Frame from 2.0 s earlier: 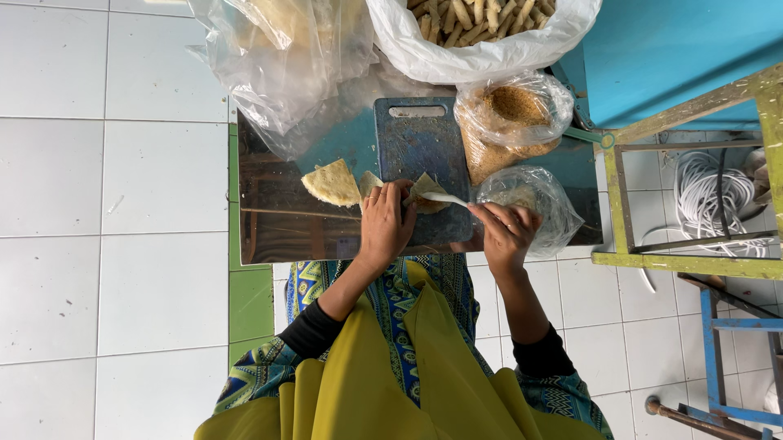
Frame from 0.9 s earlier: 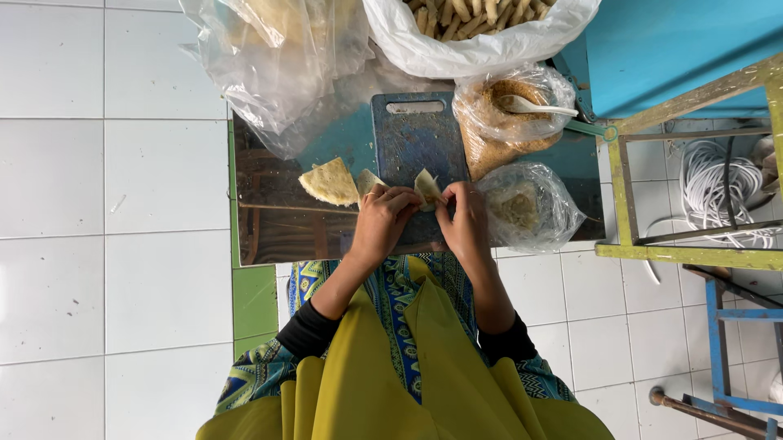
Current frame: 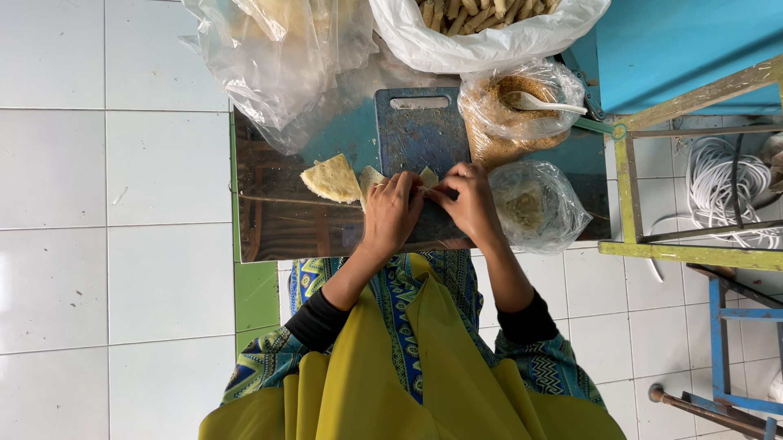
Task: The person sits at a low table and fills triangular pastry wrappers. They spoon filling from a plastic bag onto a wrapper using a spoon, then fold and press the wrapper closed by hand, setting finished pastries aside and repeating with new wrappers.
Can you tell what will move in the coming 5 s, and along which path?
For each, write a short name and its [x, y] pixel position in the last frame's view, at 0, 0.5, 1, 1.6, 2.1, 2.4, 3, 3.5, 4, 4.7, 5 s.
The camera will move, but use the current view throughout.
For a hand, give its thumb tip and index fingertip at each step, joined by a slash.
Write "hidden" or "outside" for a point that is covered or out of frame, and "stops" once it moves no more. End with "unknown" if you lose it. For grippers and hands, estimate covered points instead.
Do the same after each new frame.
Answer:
triangular pastry wrapper: [427, 181] [428, 183] [428, 177] [426, 173] [429, 164] [437, 142] hidden hidden hidden hidden hidden
triangular pastry wrapper: [369, 180] [369, 180] [369, 180] [369, 180] [376, 191] [380, 197] [420, 187] [423, 180] [400, 176] [503, 240] [504, 247]
left hand: [419, 190]/[415, 184] [418, 201]/[417, 193] [421, 181]/[415, 180] [420, 173]/[414, 157] [399, 132]/[403, 114] [365, 180]/[363, 167] [413, 172]/[424, 164] [408, 193]/[410, 177] [382, 176]/[367, 151] [492, 253]/[497, 242] [493, 258]/[490, 247]
right hand: [430, 195]/[439, 188] [438, 201]/[435, 191] [442, 186]/[438, 176] [441, 175]/[440, 163] [449, 177]/[439, 141] [446, 148]/[456, 138] [542, 124]/[541, 110] [530, 219]/[519, 197] [535, 221]/[524, 210] [534, 232]/[518, 213] [531, 236]/[519, 222]

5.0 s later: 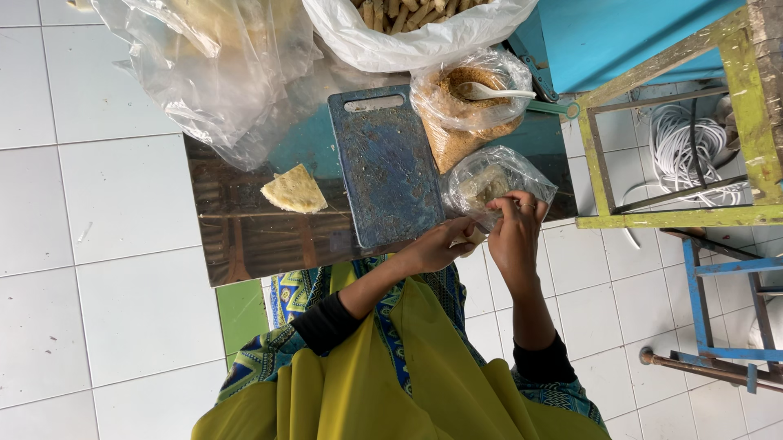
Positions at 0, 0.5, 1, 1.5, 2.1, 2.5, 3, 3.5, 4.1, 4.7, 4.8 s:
triangular pastry wrapper: [472, 238] [457, 235] [394, 176] [386, 180] [386, 192] [386, 194] [388, 193] [383, 194] [387, 194] stops
left hand: [472, 248]/[468, 237] [460, 233]/[454, 227] [385, 178]/[378, 176] [408, 206]/[410, 182] [381, 190]/[374, 178] [388, 189]/[378, 186] [388, 189]/[379, 186] [387, 189]/[379, 185] [387, 189]/[377, 187] [398, 197]/[387, 183] [396, 197]/[386, 184]
right hand: [506, 221]/[492, 209] [513, 215]/[496, 205] [436, 195]/[424, 177] [425, 182]/[419, 153] [431, 196]/[406, 176] [433, 182]/[404, 170] [448, 184]/[415, 162] [442, 200]/[413, 174] [450, 194]/[425, 195] [500, 90]/[504, 83] [497, 91]/[501, 83]

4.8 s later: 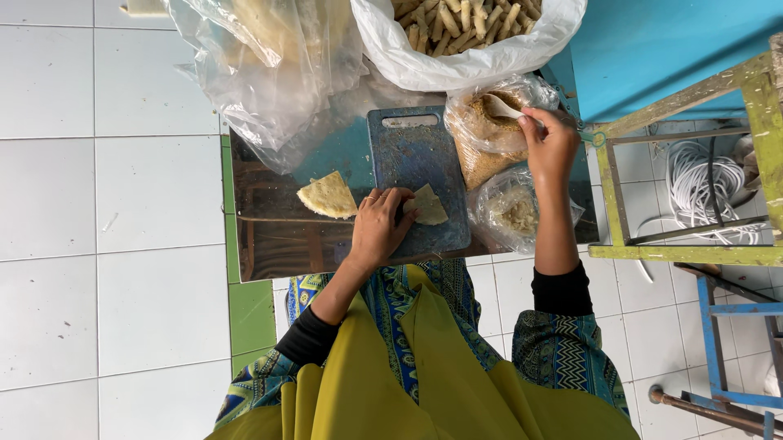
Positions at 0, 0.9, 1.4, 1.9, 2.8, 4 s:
white plastic spoon: [507, 110] [453, 201] [443, 207] [502, 181] [514, 117] [514, 117]
right hand: [522, 116]/[527, 109] [476, 213]/[479, 199] [465, 221]/[467, 213] [515, 191]/[520, 188] [438, 216]/[447, 206] [423, 213]/[428, 207]

